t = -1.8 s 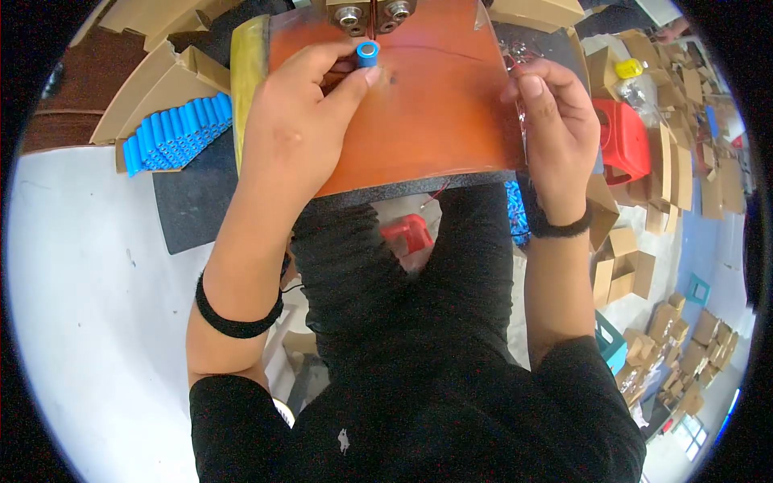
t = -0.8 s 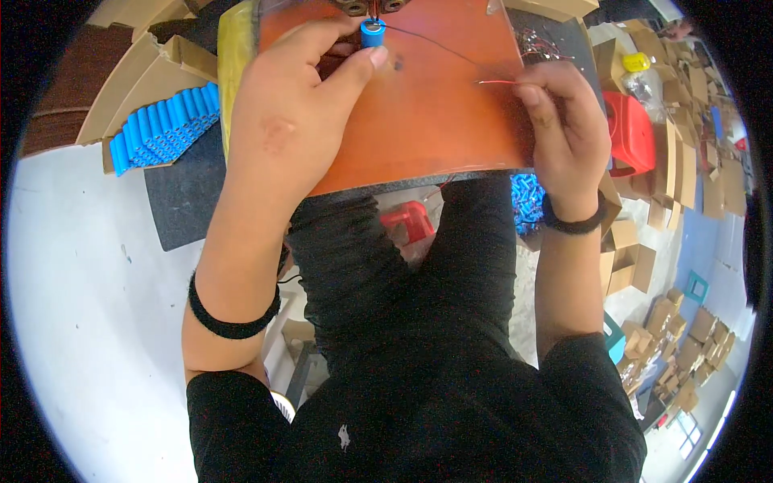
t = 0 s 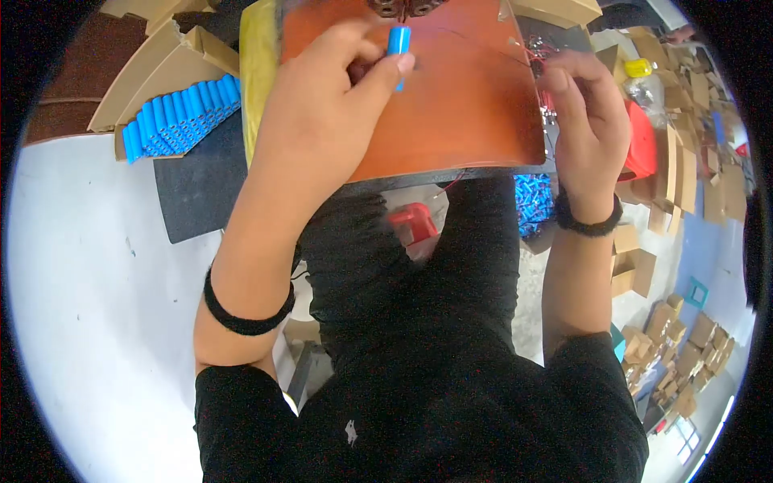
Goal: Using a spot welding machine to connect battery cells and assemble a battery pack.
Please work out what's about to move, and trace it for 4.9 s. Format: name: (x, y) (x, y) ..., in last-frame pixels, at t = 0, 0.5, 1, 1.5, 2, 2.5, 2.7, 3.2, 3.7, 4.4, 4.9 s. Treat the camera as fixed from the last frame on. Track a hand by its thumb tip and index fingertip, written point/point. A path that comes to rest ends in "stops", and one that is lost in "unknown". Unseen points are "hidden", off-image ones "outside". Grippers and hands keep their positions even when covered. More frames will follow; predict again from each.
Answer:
blue battery cell: (399, 51) (402, 37) (392, 33) (394, 33) (397, 42) hidden hidden hidden hidden hidden hidden
red and black wire lead: (483, 46) (448, 40) (445, 35) (448, 35) (438, 72) hidden hidden hidden hidden hidden hidden
blue battery cell: hidden hidden hidden hidden hidden hidden hidden (338, 85) (398, 51) (395, 44) (392, 38)
red and black wire lead: hidden hidden hidden hidden hidden hidden hidden hidden (592, 109) (483, 81) (482, 70)
left hand: (401, 66)/(382, 38) (390, 60)/(377, 45) (389, 53)/(374, 40) (392, 53)/(375, 46) (399, 67)/(386, 60) (186, 128)/(189, 90) (185, 105)/(189, 85) (319, 84)/(320, 55) (401, 67)/(389, 40) (402, 70)/(382, 36) (397, 61)/(381, 42)
right hand: (551, 75)/(551, 69) (484, 43)/(477, 48) (466, 25)/(460, 42) (466, 29)/(462, 45) (456, 46)/(455, 57) (596, 226)/(592, 229) (580, 227)/(582, 223) (573, 99)/(574, 99) (607, 141)/(607, 138) (537, 125)/(547, 122) (549, 111)/(555, 104)

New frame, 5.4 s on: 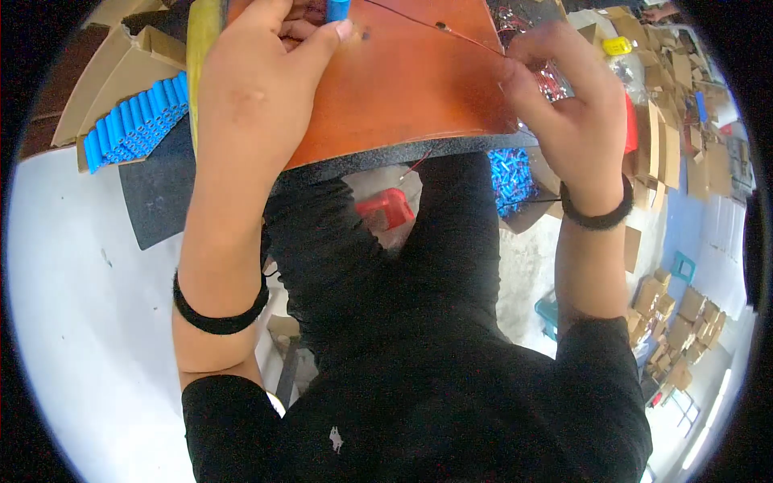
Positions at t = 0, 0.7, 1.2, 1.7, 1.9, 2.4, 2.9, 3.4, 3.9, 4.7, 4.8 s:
blue battery cell: (338, 10) (338, 21) (342, 11) (336, 14) (421, 70) hidden hidden hidden hidden hidden hidden
red and black wire lead: (440, 27) (395, 15) (391, 8) (388, 7) (477, 48) hidden hidden hidden hidden hidden hidden
blue battery cell: hidden hidden hidden hidden hidden hidden (277, 92) (327, 35) (346, 23) (343, 7) (350, 8)
red and black wire lead: hidden hidden hidden hidden hidden hidden hidden hidden (452, 40) (433, 30) (440, 29)
left hand: (347, 32)/(321, 14) (349, 44)/(338, 24) (350, 32)/(339, 14) (345, 39)/(328, 24) (376, 97)/(357, 61) (182, 98)/(186, 79) (255, 113)/(262, 69) (331, 57)/(323, 31) (352, 44)/(334, 16) (347, 34)/(319, 10) (352, 26)/(328, 1)
right hand: (512, 71)/(517, 58) (447, 32)/(444, 33) (426, 16)/(429, 21) (422, 17)/(428, 20) (524, 58)/(516, 63) (558, 183)/(557, 181) (540, 86)/(543, 85) (612, 77)/(612, 76) (536, 89)/(537, 83) (514, 73)/(506, 64) (523, 72)/(514, 61)

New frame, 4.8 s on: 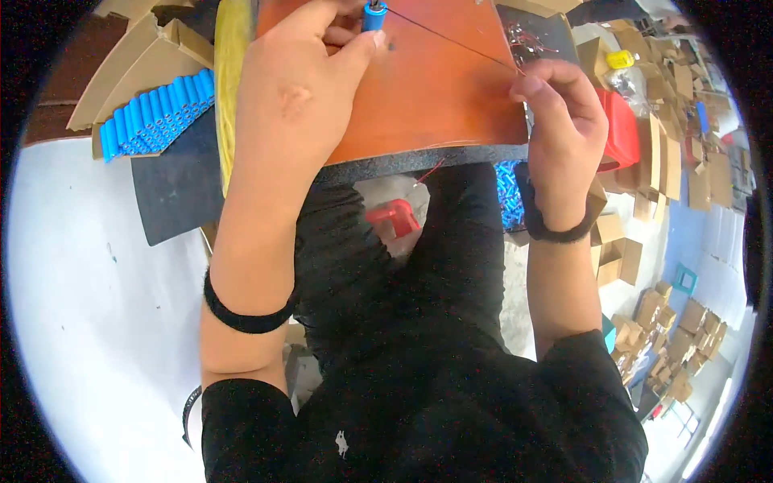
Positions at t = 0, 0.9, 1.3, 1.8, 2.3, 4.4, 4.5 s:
blue battery cell: (374, 18) (369, 23) (367, 18) (392, 35) hidden hidden hidden
red and black wire lead: (457, 42) (415, 17) (408, 25) (432, 39) hidden hidden hidden
left hand: (376, 36)/(354, 11) (377, 44)/(359, 36) (372, 38)/(355, 32) (394, 59)/(367, 34) (200, 104)/(201, 85) (375, 41)/(349, 16) (375, 40)/(349, 16)
right hand: (532, 85)/(524, 74) (462, 43)/(457, 40) (451, 47)/(471, 41) (462, 53)/(469, 43) (579, 188)/(582, 184) (529, 76)/(534, 66) (529, 77)/(534, 66)

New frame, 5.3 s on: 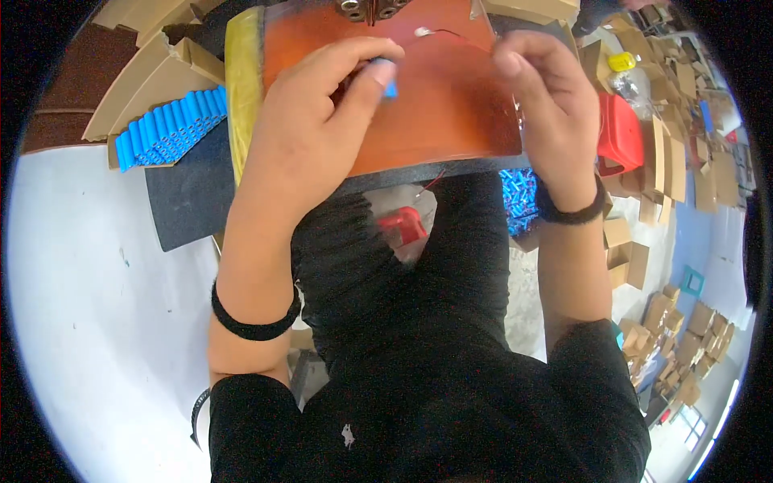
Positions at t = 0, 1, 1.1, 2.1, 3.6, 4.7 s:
blue battery cell: (386, 78) (377, 35) (377, 33) hidden hidden hidden
red and black wire lead: (459, 36) (418, 30) (418, 28) hidden hidden hidden
blue battery cell: hidden hidden hidden hidden (336, 80) (366, 40)
red and black wire lead: hidden hidden hidden hidden (550, 63) (415, 37)
left hand: (393, 81)/(379, 53) (388, 55)/(360, 42) (389, 54)/(362, 41) (184, 104)/(186, 97) (330, 90)/(333, 60) (374, 57)/(355, 38)
right hand: (501, 61)/(498, 58) (451, 41)/(451, 53) (451, 43)/(452, 54) (579, 195)/(587, 187) (572, 67)/(570, 61) (446, 43)/(458, 40)

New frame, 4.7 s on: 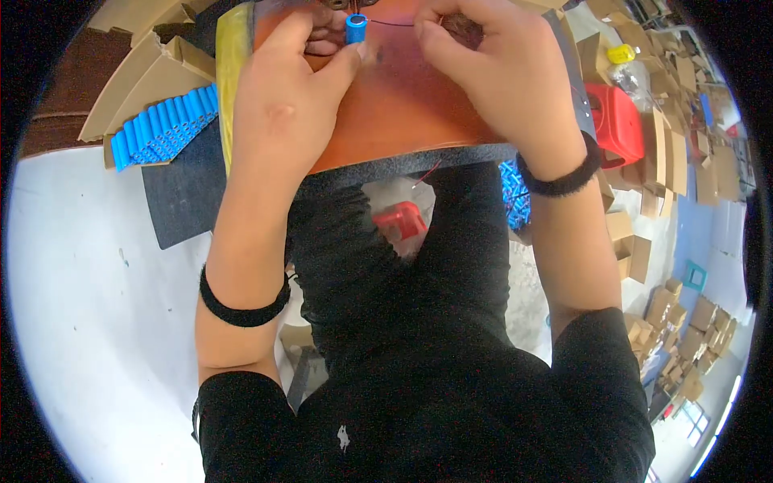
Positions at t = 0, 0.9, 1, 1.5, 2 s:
blue battery cell: (355, 30) (349, 60) (349, 69) (359, 26) (358, 23)
red and black wire lead: (402, 24) (436, 38) (434, 40) (396, 16) (396, 17)
left hand: (363, 47)/(343, 29) (365, 75)/(361, 50) (363, 84)/(359, 55) (375, 47)/(355, 33) (375, 41)/(349, 33)
right hand: (434, 28)/(447, 26) (497, 52)/(494, 42) (500, 43)/(499, 28) (439, 21)/outside (433, 19)/(435, 1)

